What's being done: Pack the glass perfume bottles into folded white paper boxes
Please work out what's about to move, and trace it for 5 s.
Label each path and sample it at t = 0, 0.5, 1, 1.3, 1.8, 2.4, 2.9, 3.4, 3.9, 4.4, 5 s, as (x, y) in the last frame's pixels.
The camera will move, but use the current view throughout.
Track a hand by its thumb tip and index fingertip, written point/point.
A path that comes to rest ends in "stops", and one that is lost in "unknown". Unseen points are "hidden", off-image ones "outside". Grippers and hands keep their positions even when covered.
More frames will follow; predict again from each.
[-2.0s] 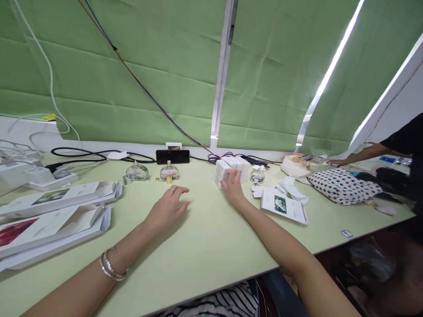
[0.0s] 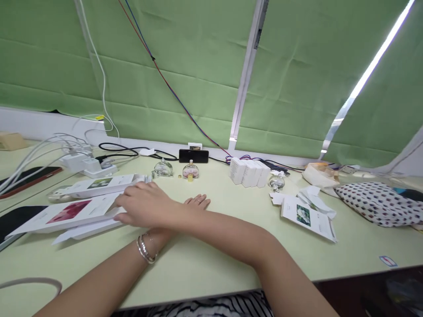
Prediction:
white box with red flower picture: (78, 210) (90, 198) (195, 197) (205, 199) (206, 200) (203, 201) (204, 201) (205, 202) (205, 202) (203, 202) (228, 194)
left hand: (205, 214)/(208, 203) (207, 214)/(210, 203) (217, 211)/(222, 213) (211, 208)/(209, 193) (211, 211)/(207, 193) (210, 210)/(206, 191) (211, 211)/(206, 192) (211, 211)/(207, 192) (211, 212)/(207, 193) (211, 212)/(208, 193) (207, 201)/(204, 194)
right hand: (114, 218)/(121, 209) (133, 196)/(133, 197) (218, 202)/(221, 210) (223, 191)/(224, 199) (224, 193)/(219, 190) (220, 208)/(212, 196) (220, 215)/(216, 190) (220, 215)/(216, 198) (216, 215)/(216, 197) (214, 218)/(213, 193) (244, 204)/(237, 190)

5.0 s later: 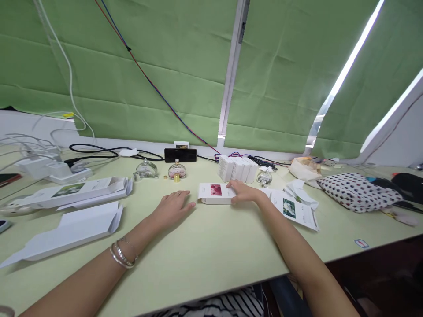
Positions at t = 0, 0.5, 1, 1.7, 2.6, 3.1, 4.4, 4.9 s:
white box with red flower picture: (216, 194) (231, 190) (231, 190) (231, 190) (231, 190) (231, 190) (227, 191) (210, 193)
plain white paper box insert: (72, 231) (72, 231) (146, 213) (189, 191) (184, 206) (184, 208) (186, 209) (186, 217)
left hand: (194, 202)/(191, 195) (187, 203)/(184, 196) (201, 237)/(209, 217) (175, 191)/(176, 182) (169, 195)/(172, 193) (181, 194)/(178, 190) (180, 225)/(187, 198) (196, 198)/(203, 189)
right hand: (232, 202)/(226, 188) (133, 219)/(128, 211) (166, 217)/(162, 218) (201, 208)/(196, 191) (196, 228)/(192, 204) (193, 225)/(193, 200) (231, 209)/(224, 181) (207, 216)/(205, 179)

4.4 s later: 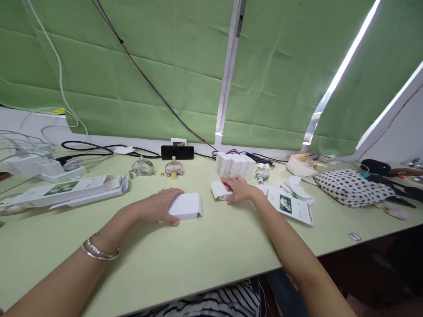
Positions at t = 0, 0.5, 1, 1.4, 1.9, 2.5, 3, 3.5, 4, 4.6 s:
white box with red flower picture: (225, 188) (207, 191) (204, 201) (204, 198) (208, 201) (212, 206) stops
left hand: (177, 222)/(184, 196) (193, 196)/(200, 186) (202, 215)/(204, 189) (201, 215)/(195, 178) (198, 220)/(198, 180) (181, 226)/(192, 199) (184, 217)/(190, 191) (178, 230)/(187, 194) (177, 225)/(190, 194) (177, 232)/(190, 194)
right hand: (228, 206)/(222, 179) (204, 214)/(202, 176) (198, 218)/(200, 191) (200, 225)/(204, 190) (203, 220)/(205, 195) (207, 226)/(206, 200) (209, 225)/(206, 200) (210, 220)/(209, 196) stops

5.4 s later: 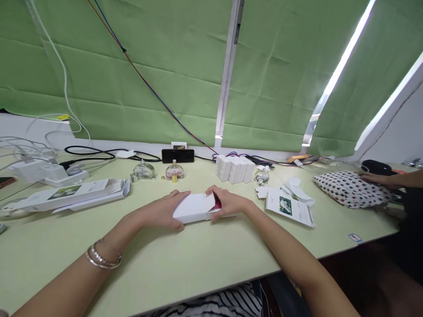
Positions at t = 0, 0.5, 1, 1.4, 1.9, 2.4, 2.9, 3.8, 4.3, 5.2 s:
white box with red flower picture: (215, 204) (214, 203) (208, 203) (205, 202) (196, 196) (222, 178) stops
plain white paper box insert: (190, 209) (190, 207) (189, 204) (200, 188) (196, 183) hidden hidden hidden hidden hidden
round pink glass perfume bottle: (174, 172) (174, 172) (174, 172) (174, 172) (174, 172) (174, 172) (174, 172) (173, 173) (178, 188) (190, 195)
small gold collar ring: (163, 178) (163, 178) (163, 178) (163, 178) (163, 178) (163, 178) (163, 178) (163, 178) (163, 178) (197, 181)
left hand: (181, 226)/(190, 194) (181, 224)/(191, 193) (198, 217)/(199, 184) (199, 205)/(198, 180) (190, 192)/(190, 186) (187, 207)/(187, 197) (187, 207)/(186, 200) (185, 207)/(184, 196) (177, 195)/(174, 188) (188, 201)/(188, 193)
right hand: (211, 224)/(206, 197) (211, 222)/(207, 194) (203, 220)/(205, 191) (204, 202)/(207, 187) (207, 194)/(207, 179) (225, 180)/(235, 171) (221, 183)/(232, 172) (175, 171)/(173, 165) (179, 171)/(171, 167) (200, 184)/(197, 182)

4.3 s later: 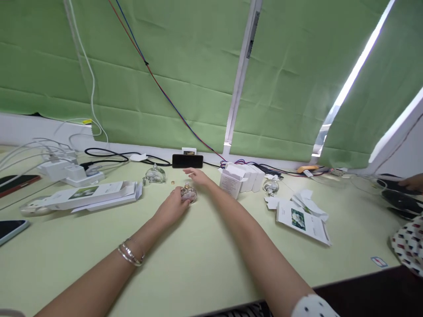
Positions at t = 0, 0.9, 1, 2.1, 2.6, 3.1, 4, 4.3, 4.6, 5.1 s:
round pink glass perfume bottle: (189, 193) (201, 201) (203, 203) (205, 205) (203, 205) (200, 208) (202, 205) (203, 200) (241, 159) (227, 174)
gold perfume cap: hidden hidden hidden hidden (184, 210) (198, 190) (201, 193) (202, 194) (252, 155) (236, 168)
small gold collar ring: (172, 182) (209, 187) (206, 188) (206, 193) (205, 192) hidden hidden hidden hidden hidden
left hand: (188, 200)/(185, 192) (199, 207)/(199, 199) (202, 210)/(201, 202) (204, 210)/(203, 203) (193, 213)/(191, 199) (200, 194)/(197, 186) (202, 205)/(202, 185) (202, 211)/(199, 187) (202, 216)/(203, 195) (204, 212)/(199, 187)
right hand: (189, 176)/(182, 172) (211, 190)/(208, 188) (208, 190)/(206, 186) (207, 195)/(202, 191) (199, 213)/(205, 187) (198, 216)/(200, 197) (198, 213)/(204, 185) (205, 205)/(200, 190) (240, 161)/(254, 153) (228, 176)/(238, 164)

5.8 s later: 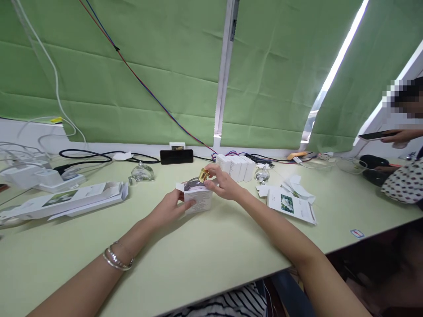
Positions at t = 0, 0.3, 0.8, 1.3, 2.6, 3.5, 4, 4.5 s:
left hand: (196, 199)/(194, 192) (196, 201)/(196, 193) (195, 200)/(194, 190) (196, 200)/(189, 177) (190, 192)/(188, 178) (183, 185)/(177, 182) (184, 188)/(179, 182) (184, 189)/(187, 185)
right hand: (205, 182)/(204, 172) (205, 183)/(199, 177) (201, 191)/(197, 187) (202, 182)/(209, 172) (204, 181)/(200, 178) (203, 183)/(203, 186) stops

